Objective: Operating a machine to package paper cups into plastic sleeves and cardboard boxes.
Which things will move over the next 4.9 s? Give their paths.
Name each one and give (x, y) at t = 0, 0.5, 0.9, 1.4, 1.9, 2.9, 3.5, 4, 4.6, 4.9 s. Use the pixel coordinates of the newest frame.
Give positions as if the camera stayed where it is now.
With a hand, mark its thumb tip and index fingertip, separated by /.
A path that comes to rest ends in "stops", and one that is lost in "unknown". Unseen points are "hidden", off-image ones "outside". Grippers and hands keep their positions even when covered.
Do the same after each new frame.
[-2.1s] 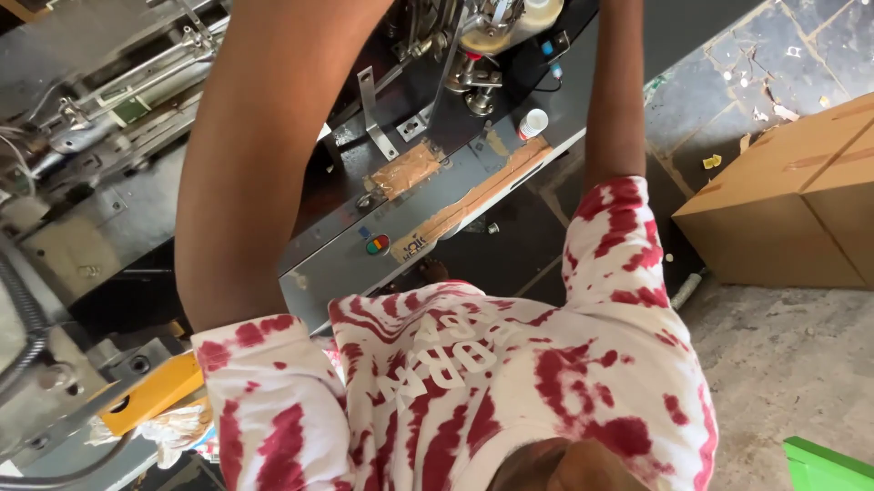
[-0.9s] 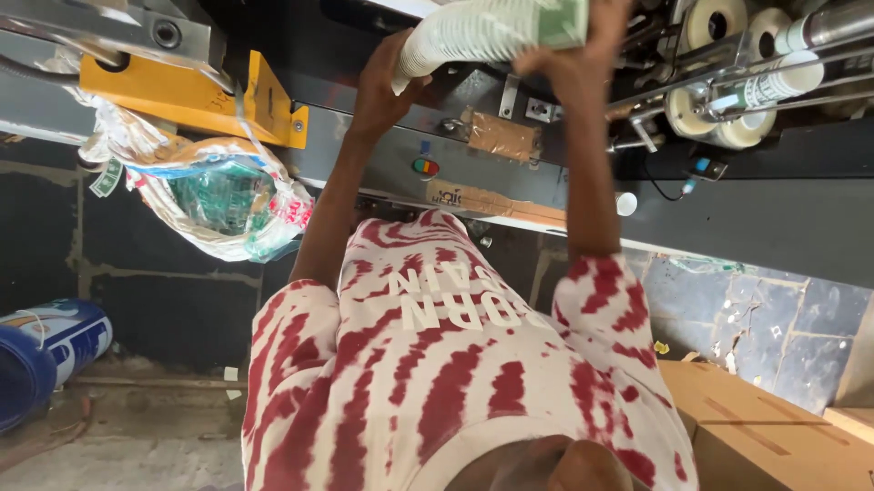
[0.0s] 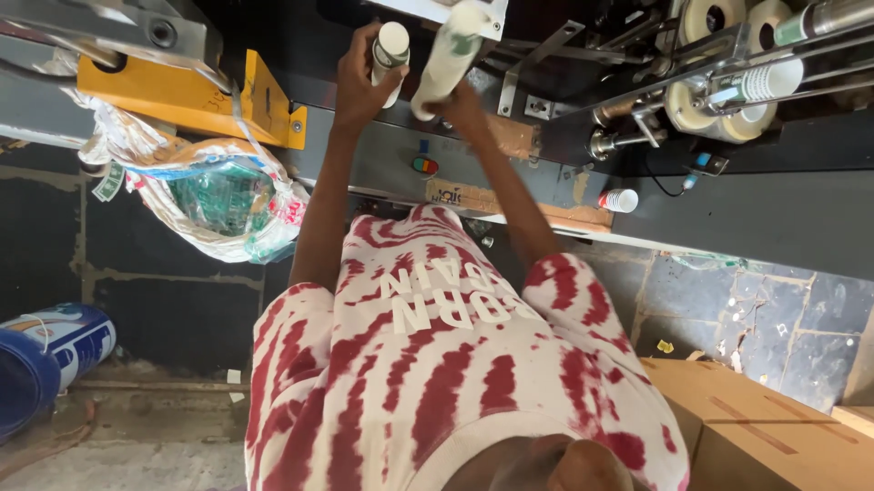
stack of green-printed paper cups: (389, 63) (395, 62) (398, 63) (357, 69) stops
stack of green-printed paper cups: (448, 57) (430, 72) (430, 71) (398, 72) stops
left hand: (408, 69)/(388, 31) (418, 81)/(393, 21) (420, 79)/(384, 16) (329, 217)/(331, 209) (119, 293)/(119, 275) outside outside outside outside outside
right hand: (423, 108)/(434, 78) (413, 103)/(442, 41) (455, 64)/(463, 27) (405, 189)/(401, 200) (47, 278)/(29, 299) outside outside outside outside outside/(7, 69)

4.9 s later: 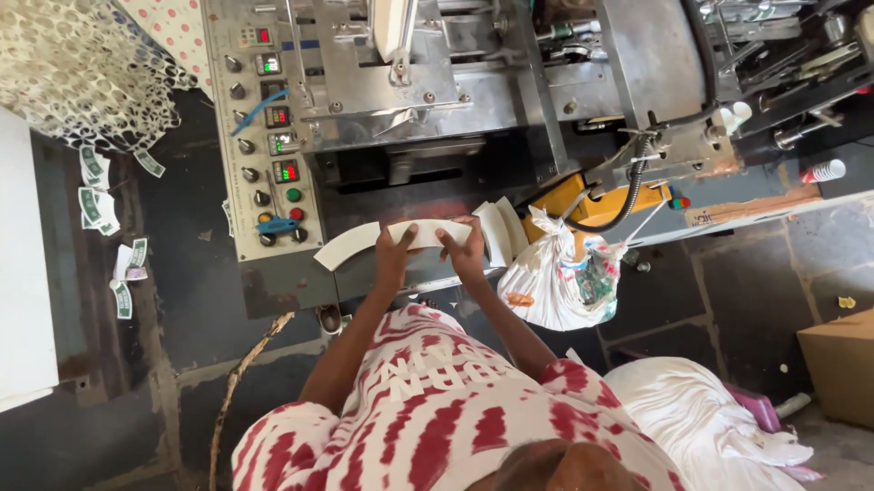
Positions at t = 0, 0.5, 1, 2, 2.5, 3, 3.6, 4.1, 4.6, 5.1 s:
bundle of curved paper cup blanks: (347, 244) (359, 234) (346, 242) (396, 275) (421, 235) hidden hidden hidden hidden hidden
bundle of curved paper cup blanks: hidden hidden hidden (347, 245) (347, 245) (356, 244) (343, 245) (385, 280) (389, 275) (434, 228)
left hand: (416, 228)/(410, 214) (358, 242)/(344, 228) (340, 258)/(331, 238) (380, 289)/(380, 276) (420, 232)/(403, 212) (377, 239)/(363, 225) (340, 259)/(334, 237) (378, 299)/(374, 274) (381, 288)/(380, 277) (415, 227)/(410, 216)
right hand: (438, 236)/(448, 226) (392, 229)/(383, 211) (361, 243)/(346, 235) (407, 282)/(402, 266) (436, 236)/(441, 223) (419, 231)/(416, 214) (359, 246)/(348, 236) (401, 289)/(397, 265) (404, 285)/(400, 270) (446, 222)/(455, 214)

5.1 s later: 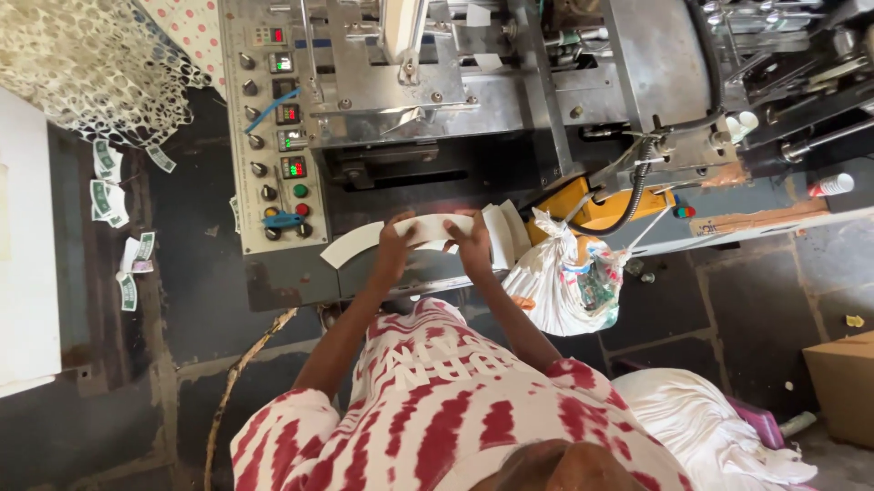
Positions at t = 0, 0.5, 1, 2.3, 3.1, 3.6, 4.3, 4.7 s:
bundle of curved paper cup blanks: (351, 243) (353, 246) (341, 238) (425, 232) hidden hidden hidden hidden
bundle of curved paper cup blanks: hidden hidden hidden (347, 243) (340, 255) (374, 279) (382, 282) (413, 251)
left hand: (416, 226)/(412, 215) (387, 237)/(369, 226) (339, 258)/(331, 237) (416, 249)/(409, 227) (338, 276)/(337, 255) (363, 295)/(361, 271) (374, 292)/(374, 280) (386, 270)/(390, 255)
right hand: (447, 221)/(457, 215) (416, 230)/(413, 211) (359, 245)/(345, 233) (440, 229)/(447, 223) (359, 263)/(342, 249) (392, 288)/(386, 265) (395, 288)/(394, 274) (412, 251)/(419, 241)

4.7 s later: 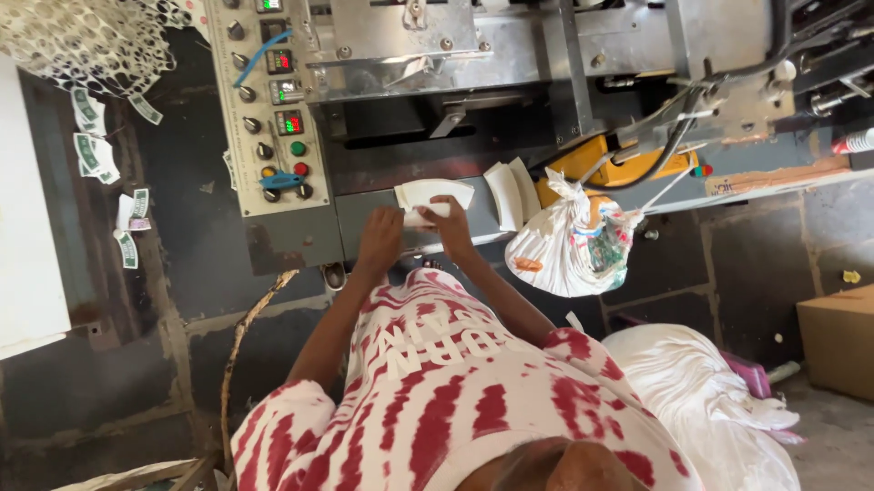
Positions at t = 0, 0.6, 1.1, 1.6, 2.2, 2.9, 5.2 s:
bundle of curved paper cup blanks: (434, 191) (438, 198) (431, 207) (447, 248) (432, 228) (435, 226) outside
left hand: (396, 233)/(400, 218) (424, 195)/(416, 173) (411, 224)/(418, 189) (422, 249)/(432, 220) (404, 241)/(402, 207) (415, 244)/(413, 222) outside
right hand: (423, 214)/(430, 203) (456, 193)/(460, 179) (451, 219)/(444, 190) (457, 254)/(461, 240) (449, 235)/(458, 203) (447, 235)/(455, 205) unknown

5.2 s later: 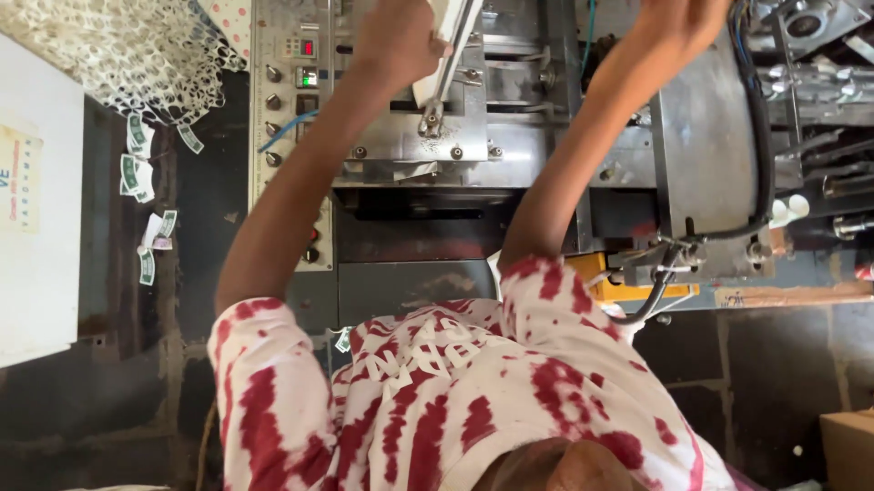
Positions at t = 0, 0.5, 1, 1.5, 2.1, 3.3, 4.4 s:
clear plastic sleeve: hidden hidden hidden hidden (594, 333) (790, 338) (869, 276)
left hand: (441, 51)/(423, 48) (427, 48)/(427, 31) unknown

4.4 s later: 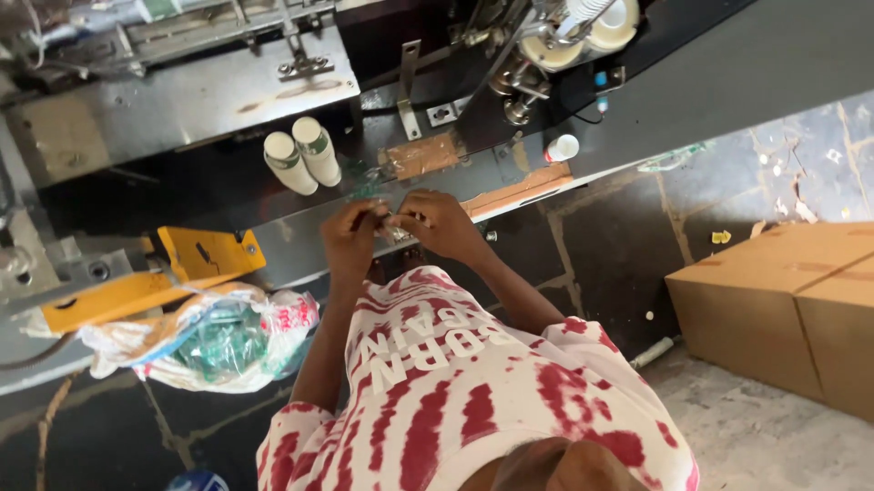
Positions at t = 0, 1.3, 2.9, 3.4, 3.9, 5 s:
clear plastic sleeve: (382, 211) (435, 200) (419, 247) (374, 248) (375, 228) (455, 198)
long stack of white paper cups: (584, 12) (584, 12) hidden (529, 75) (404, 188) (439, 223)
left hand: (378, 212)/(381, 215) (400, 220)/(395, 219) (407, 275)/(413, 264) (354, 259)/(361, 251) (393, 234)/(377, 194) (457, 269)/(453, 222)
right hand: (389, 234)/(397, 223) (412, 232)/(416, 234) unknown

